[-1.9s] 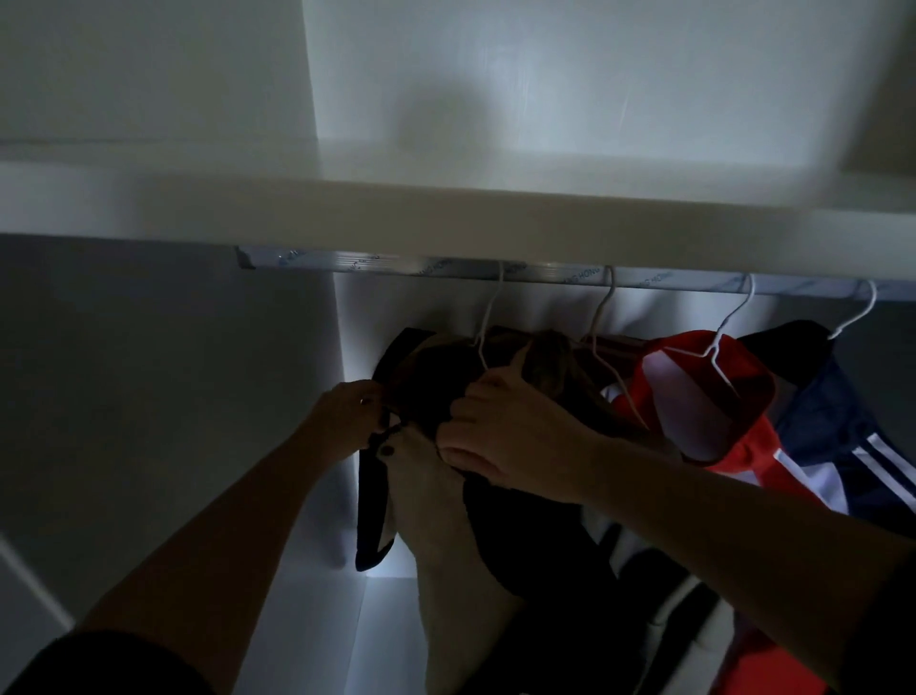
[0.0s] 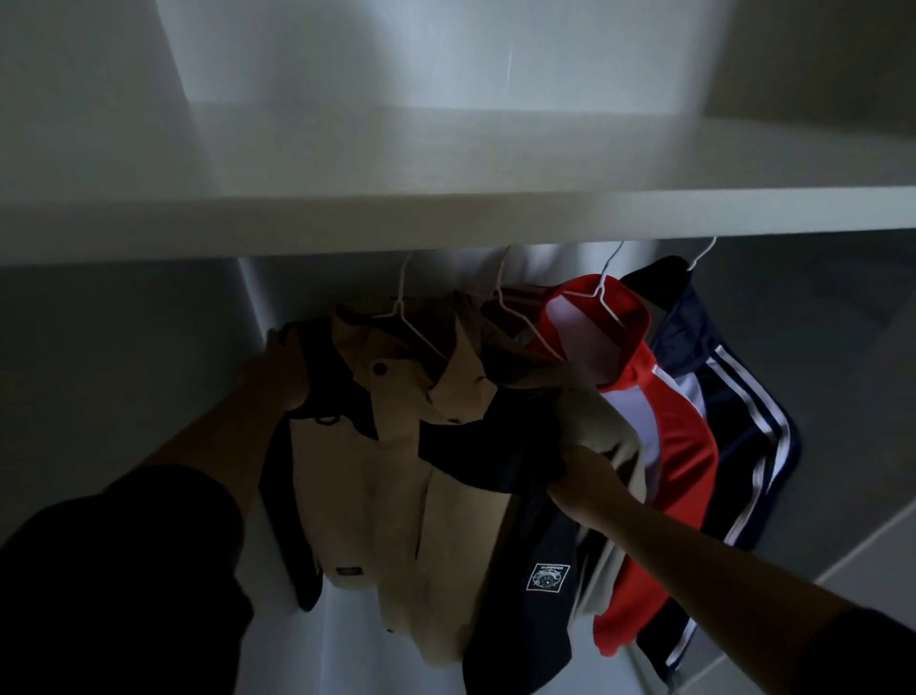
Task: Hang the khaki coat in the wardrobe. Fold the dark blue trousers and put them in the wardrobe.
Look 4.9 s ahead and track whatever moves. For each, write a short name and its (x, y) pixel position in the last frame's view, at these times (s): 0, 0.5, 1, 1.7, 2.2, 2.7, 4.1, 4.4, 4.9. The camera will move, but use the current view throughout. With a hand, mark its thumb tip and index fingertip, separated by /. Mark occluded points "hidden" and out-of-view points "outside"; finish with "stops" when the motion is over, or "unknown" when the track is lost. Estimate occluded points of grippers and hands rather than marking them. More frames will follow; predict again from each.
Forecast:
khaki and black coat: (429, 480) (436, 517) (590, 649) hidden hidden hidden hidden hidden hidden
left hand: (302, 377)/(292, 325) (415, 486)/(391, 448) outside unknown
right hand: (554, 471)/(552, 473) (574, 537)/(561, 487) outside unknown

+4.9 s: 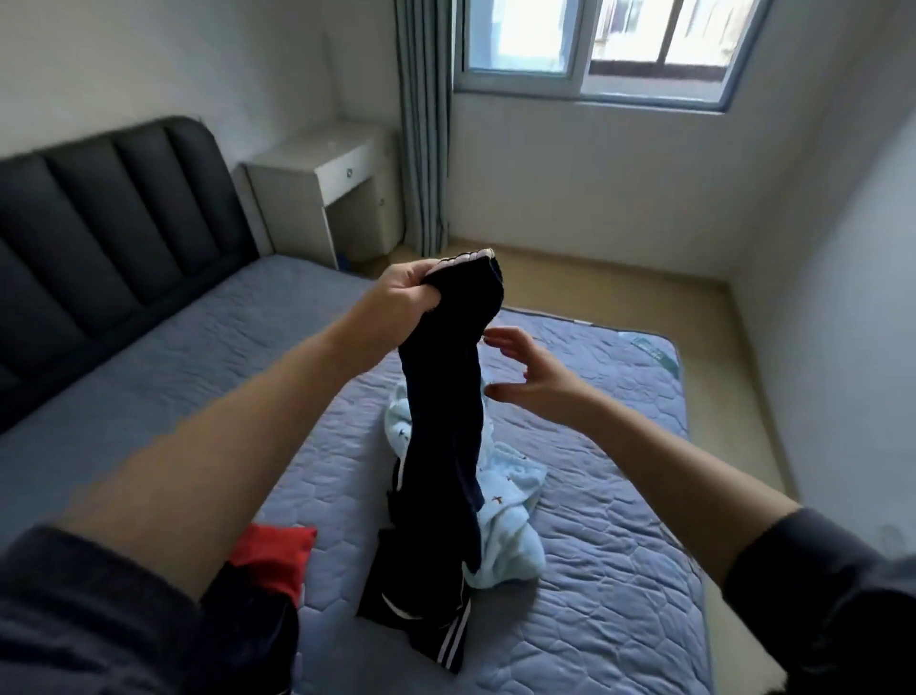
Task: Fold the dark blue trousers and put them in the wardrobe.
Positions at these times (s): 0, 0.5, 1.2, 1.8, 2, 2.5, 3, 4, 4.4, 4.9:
dark blue trousers with white stripes: (444, 416) (422, 401) (571, 421) (672, 491) (627, 481) (659, 485) (826, 563) (740, 544) (783, 516) (798, 511)
left hand: (429, 307)/(469, 289) outside/(416, 26) outside (612, 78)/(589, 65) (641, 72)/(591, 75) (624, 102)/(628, 116) (698, 105)/(642, 138) (792, 213)/(796, 233) (848, 222)/(848, 235) (893, 222)/(794, 214)
right hand: (489, 391)/(487, 338) (588, 267)/(591, 249) outside outside outside outside outside (885, 178)/(840, 228) outside/(854, 206) outside/(871, 216)

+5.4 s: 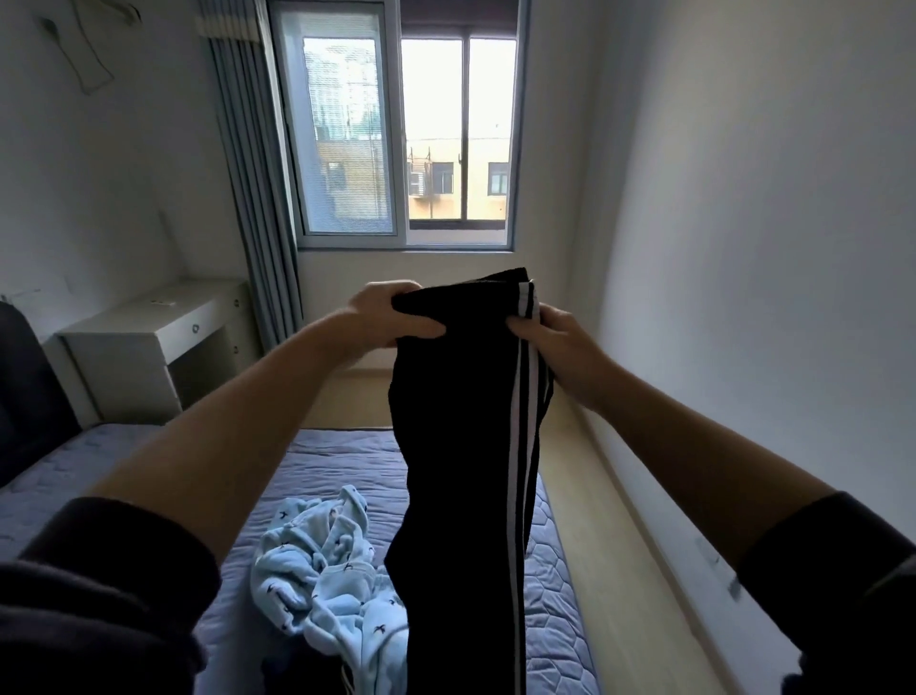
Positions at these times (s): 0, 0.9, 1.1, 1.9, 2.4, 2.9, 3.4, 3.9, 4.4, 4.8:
dark blue trousers with white stripes: (465, 494) (484, 431) (484, 416) outside outside outside outside outside outside outside
left hand: (437, 328)/(434, 313) (471, 276)/(459, 265) (479, 283)/(470, 267) outside outside (450, 663)/(445, 651) outside outside outside outside
right hand: (510, 322)/(496, 317) (539, 269)/(541, 277) (554, 279)/(548, 278) outside outside (494, 670)/(493, 665) outside outside outside outside

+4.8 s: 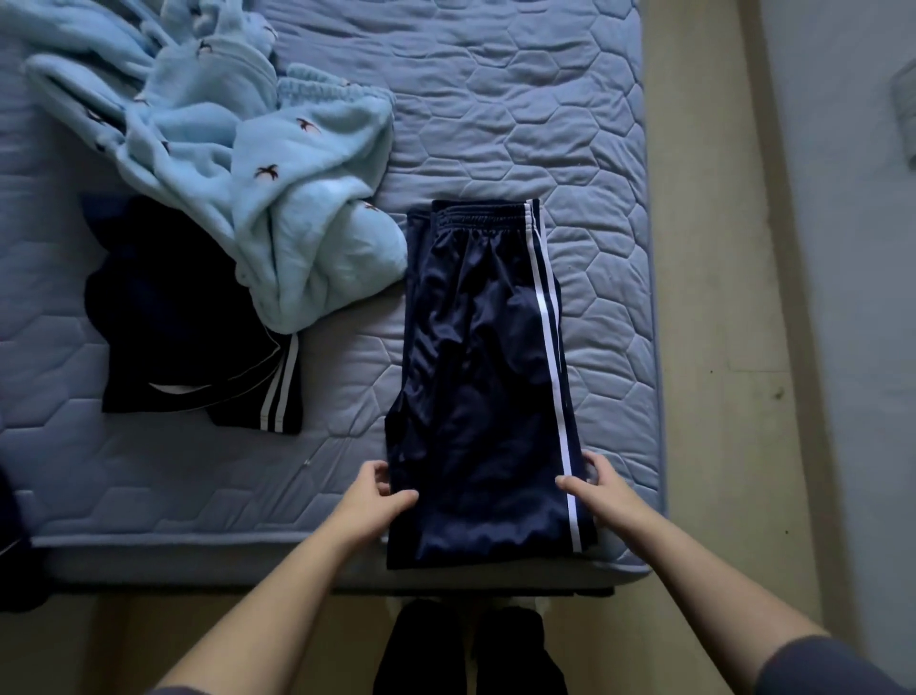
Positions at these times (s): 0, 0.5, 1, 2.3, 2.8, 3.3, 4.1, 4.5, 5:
dark blue trousers with white stripes: (484, 387) (485, 384) (487, 336) (489, 365) (482, 330) (482, 333) hidden hidden hidden
left hand: (415, 491)/(391, 467) (418, 512)/(407, 487) (415, 467)/(424, 418) (409, 346)/(418, 345) (407, 279)/(395, 287) (456, 326)/(442, 335) unknown
right hand: (555, 478)/(568, 453) (568, 480)/(567, 430) (584, 459)/(558, 414) (570, 360)/(573, 359) (537, 270)/(553, 279) (517, 332)/(517, 333) unknown

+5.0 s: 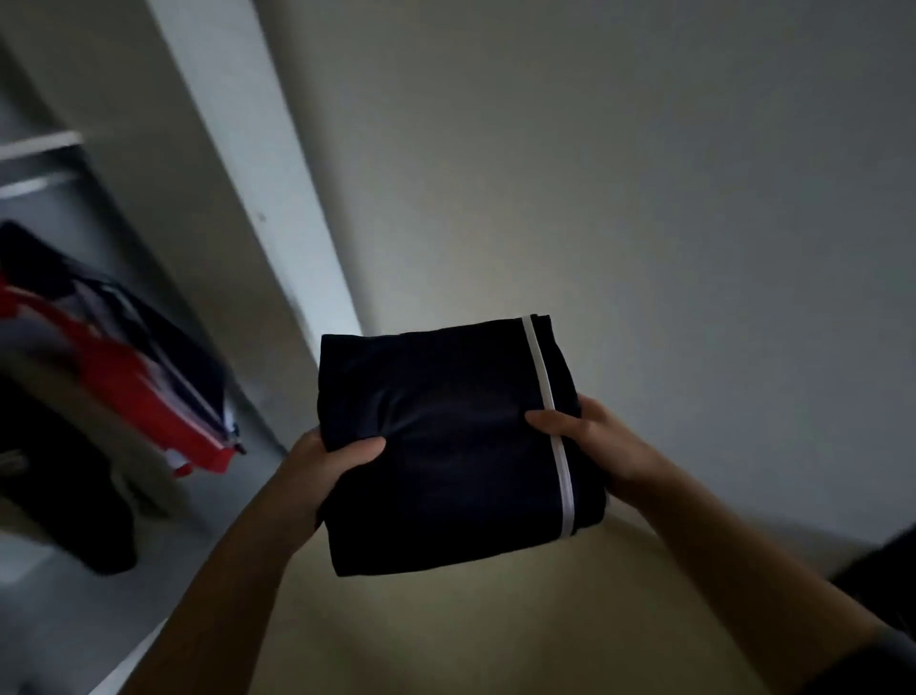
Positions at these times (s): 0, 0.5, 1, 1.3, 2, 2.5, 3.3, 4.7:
dark blue trousers with white stripes: (455, 444) (15, 349) outside outside outside outside outside outside
left hand: (389, 441)/(389, 410) outside outside outside outside outside outside outside
right hand: (526, 417)/(516, 399) (124, 303)/(118, 296) outside outside outside outside outside outside

